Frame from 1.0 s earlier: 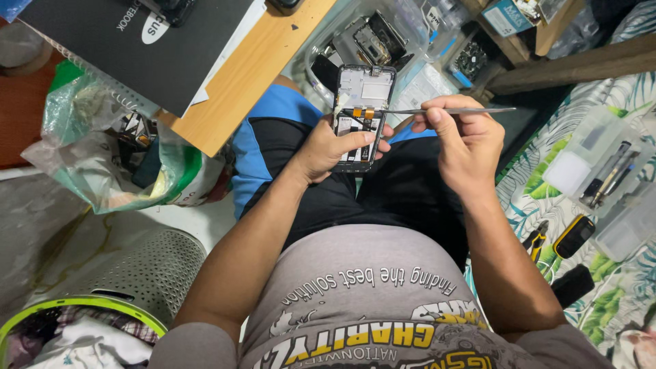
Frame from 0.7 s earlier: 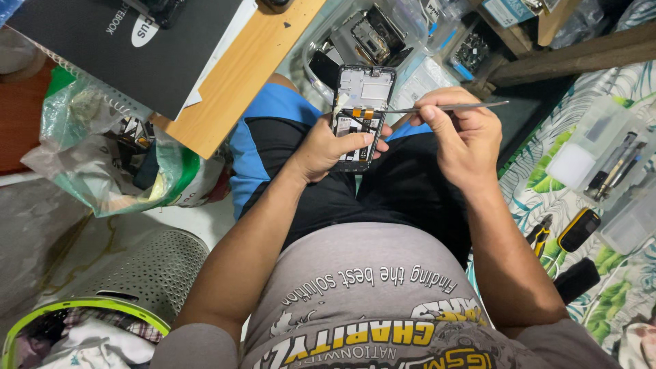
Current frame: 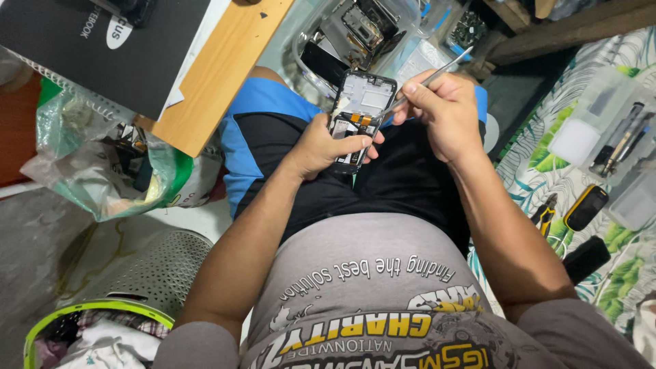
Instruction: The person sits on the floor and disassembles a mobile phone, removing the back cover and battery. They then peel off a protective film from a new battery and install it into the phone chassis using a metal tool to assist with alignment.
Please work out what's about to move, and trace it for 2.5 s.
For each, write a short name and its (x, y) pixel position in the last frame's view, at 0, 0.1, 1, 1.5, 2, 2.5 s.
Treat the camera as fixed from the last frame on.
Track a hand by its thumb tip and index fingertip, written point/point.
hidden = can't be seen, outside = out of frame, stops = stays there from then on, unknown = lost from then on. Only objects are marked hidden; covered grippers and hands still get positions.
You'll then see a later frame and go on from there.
thin metal pry tool: (427, 81) (425, 84) (409, 81) (418, 90) (408, 86) (405, 81)
right hand: (410, 84)/(404, 93) (412, 84)/(405, 94) (403, 74)/(395, 88) (405, 89)/(397, 97) (396, 84)/(391, 94) (395, 76)/(388, 89)

